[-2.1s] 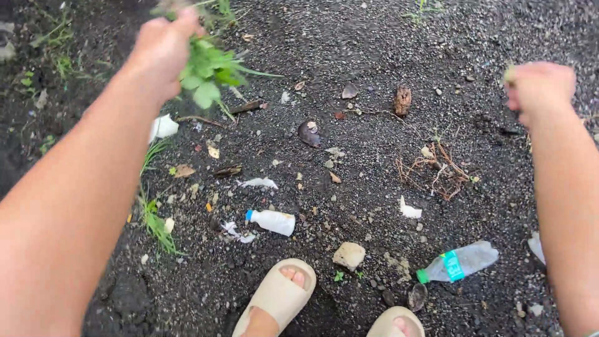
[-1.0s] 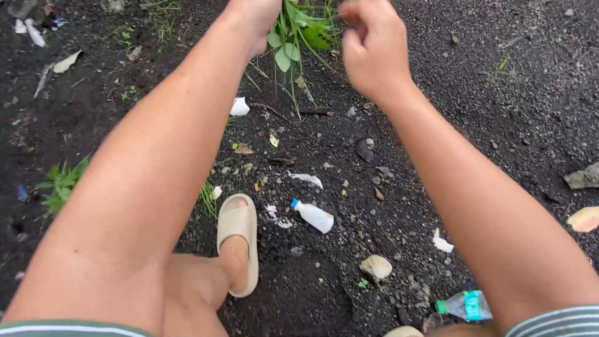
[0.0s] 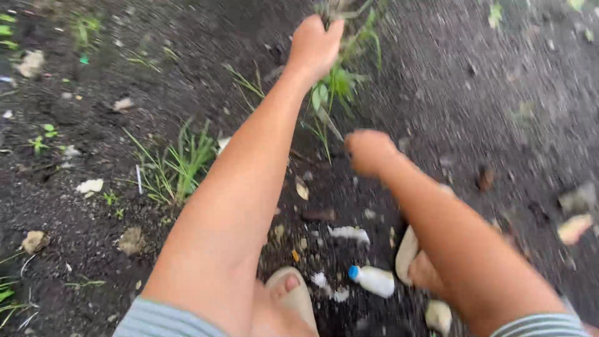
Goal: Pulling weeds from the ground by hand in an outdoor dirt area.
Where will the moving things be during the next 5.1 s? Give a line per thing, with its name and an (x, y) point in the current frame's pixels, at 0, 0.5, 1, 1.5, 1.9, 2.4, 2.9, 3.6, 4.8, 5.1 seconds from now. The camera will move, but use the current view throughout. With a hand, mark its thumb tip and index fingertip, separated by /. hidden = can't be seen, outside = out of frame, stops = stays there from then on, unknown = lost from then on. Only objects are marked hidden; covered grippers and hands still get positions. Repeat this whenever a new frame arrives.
bunch of leafy weeds and grass with roots: (334, 75) (231, 81) (241, 78) (205, 87) (209, 86) (224, 80) (220, 79) (233, 81) (147, 89) (139, 104)
long-bladed grass weed: (365, 33) (365, 33) (365, 33) (373, 49) (368, 48) (370, 38) (360, 76) (356, 86) hidden hidden
left hand: (339, 20)/(324, 30) (224, 34)/(216, 49) (229, 39)/(225, 56) (193, 52)/(194, 71) (198, 47)/(198, 67) (214, 39)/(210, 60) (208, 32)/(210, 55) (224, 36)/(220, 58) (110, 36)/(117, 45) (102, 57)/(110, 68)
right hand: (357, 160)/(351, 150) (336, 148)/(338, 147) (340, 88)/(340, 89) (353, 64)/(351, 60) (359, 69)/(361, 71) (368, 32)/(363, 35) (361, 75)/(356, 68) (356, 85)/(355, 88) (276, 92)/(276, 91) (269, 109)/(268, 103)

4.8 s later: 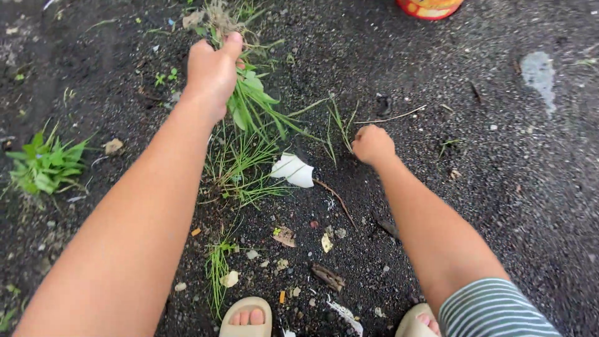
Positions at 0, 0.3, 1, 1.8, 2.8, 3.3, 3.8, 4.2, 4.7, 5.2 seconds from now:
bunch of leafy weeds and grass with roots: (243, 89) (230, 97) (246, 99) (202, 108) (210, 105) (216, 116) (208, 124) (209, 97) (192, 104) (247, 115)
thin forked grass weed: (341, 129) (336, 134) (355, 106) (314, 148) (362, 124) (316, 80) hidden hidden hidden hidden
tiny grass sprig: (447, 145) (447, 145) (447, 145) (447, 145) (447, 145) (447, 145) (447, 145) (447, 145) (390, 116) (319, 80)
left hand: (239, 37)/(242, 45) (224, 49)/(227, 59) (242, 52)/(248, 64) (191, 59)/(200, 72) (199, 55)/(208, 67) (218, 68)/(225, 84) (228, 72)/(231, 76) (203, 54)/(204, 61) (185, 64)/(185, 73) (251, 76)/(251, 82)
right hand: (358, 140)/(360, 139) (343, 150)/(346, 145) (352, 129)/(354, 131) (339, 163)/(340, 159) (365, 139)/(368, 142) (322, 101)/(317, 101) (220, 127)/(200, 104) (381, 136)/(382, 129) (446, 150)/(446, 151) (329, 86)/(327, 89)

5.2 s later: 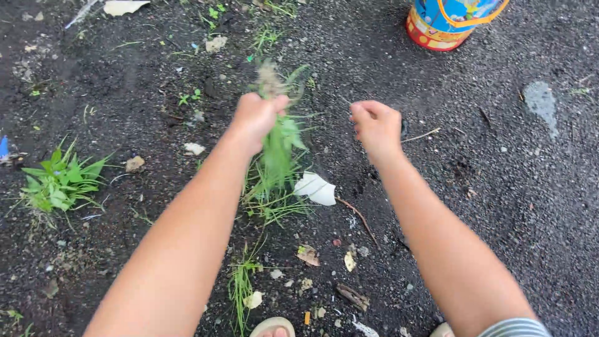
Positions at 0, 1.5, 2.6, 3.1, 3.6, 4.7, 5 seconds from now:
bunch of leafy weeds and grass with roots: (278, 136) (285, 3) (210, 44) (185, 68) (186, 74) (194, 54) (197, 56)
left hand: (284, 99)/(283, 105) outside (195, 3)/(200, 15) (166, 20)/(174, 36) (165, 42)/(176, 53) outside/(176, 13) (177, 0)/(178, 10)
right hand: (355, 110)/(352, 112) (389, 4)/(382, 3) (289, 91)/(282, 91) (293, 91)/(293, 91) (305, 82)/(307, 80) (315, 98)/(317, 101) (314, 74)/(316, 73)

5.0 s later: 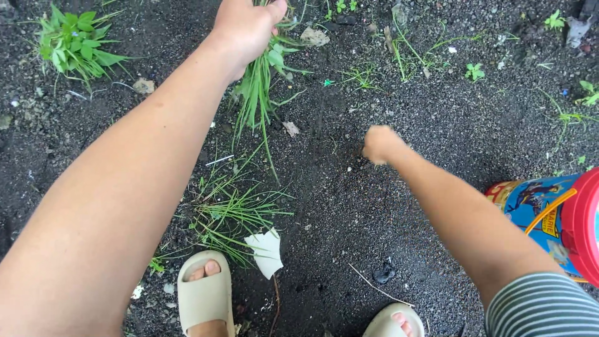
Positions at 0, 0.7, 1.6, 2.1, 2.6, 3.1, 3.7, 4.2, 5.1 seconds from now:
bunch of leafy weeds and grass with roots: (260, 70) (417, 2) outside outside outside outside outside outside outside
sparse grass stalks: (405, 53) (405, 53) (405, 53) (405, 53) (405, 53) (405, 53) (394, 72) (410, 43) (420, 67)
left hand: (285, 5)/(281, 11) outside outside outside outside outside outside outside outside
right hand: (369, 150)/(373, 149) (550, 105)/(542, 107) outside outside (424, 71)/(423, 72) (403, 30)/(402, 33) (390, 57)/(390, 58) (404, 33)/(399, 41) (410, 91)/(409, 91)

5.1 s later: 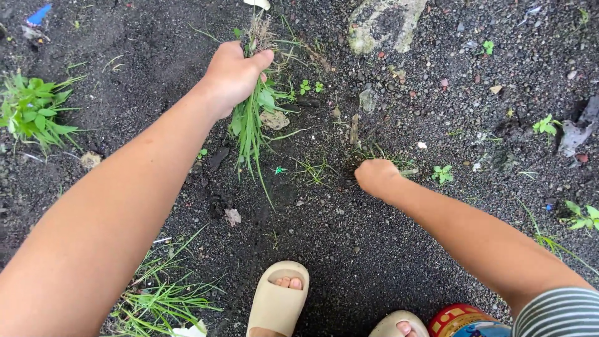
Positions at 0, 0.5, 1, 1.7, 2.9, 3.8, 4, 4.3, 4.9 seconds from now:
bunch of leafy weeds and grass with roots: (251, 103) (217, 122) (206, 123) (221, 122) (348, 99) (260, 115) (271, 118) (285, 121) (266, 119)
small wispy grass tuft: (315, 172) (318, 171) (320, 170) (319, 160) hidden hidden hidden hidden hidden
left hand: (269, 53)/(266, 66) (228, 67)/(229, 78) (216, 74)/(219, 85) (235, 73)/(236, 82) (355, 40)/(357, 51) (269, 80)/(270, 87) (281, 79)/(281, 85) (298, 80)/(299, 86) (276, 79)/(277, 85)
right hand: (371, 180)/(372, 178) (306, 167)/(308, 163) (318, 159)/(320, 157) (323, 180)/(324, 177) (370, 91)/(362, 59) (379, 147)/(377, 144) (392, 166)/(381, 150) (392, 169)/(393, 166) (391, 167)/(390, 160)

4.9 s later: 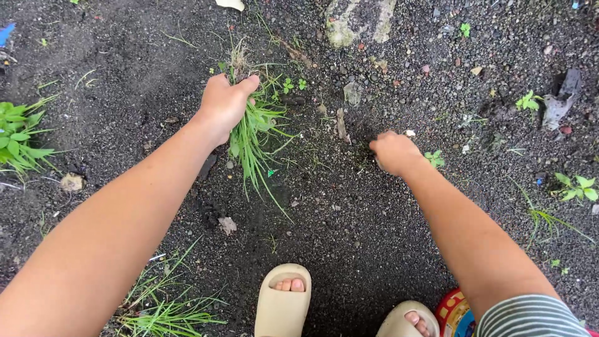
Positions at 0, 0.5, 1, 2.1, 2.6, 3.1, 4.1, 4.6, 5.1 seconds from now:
bunch of leafy weeds and grass with roots: (250, 122) (258, 119) (256, 123) (239, 130) (234, 130) (218, 140) (347, 98) (372, 72) (591, 37)
left hand: (256, 80)/(257, 87) (267, 76)/(267, 83) (265, 79)/(266, 87) (245, 88)/(245, 97) (238, 87)/(239, 95) (223, 98)/(225, 106) (360, 54)/(356, 66) (389, 23)/(381, 36) outside
right hand: (382, 159)/(380, 152) (387, 164)/(379, 154) (391, 148)/(391, 145) (308, 165)/(315, 155) (308, 150)/(309, 149) (295, 157)/(295, 157) (381, 88)/(377, 66) (573, 121)/(576, 124) (512, 205)/(505, 206)

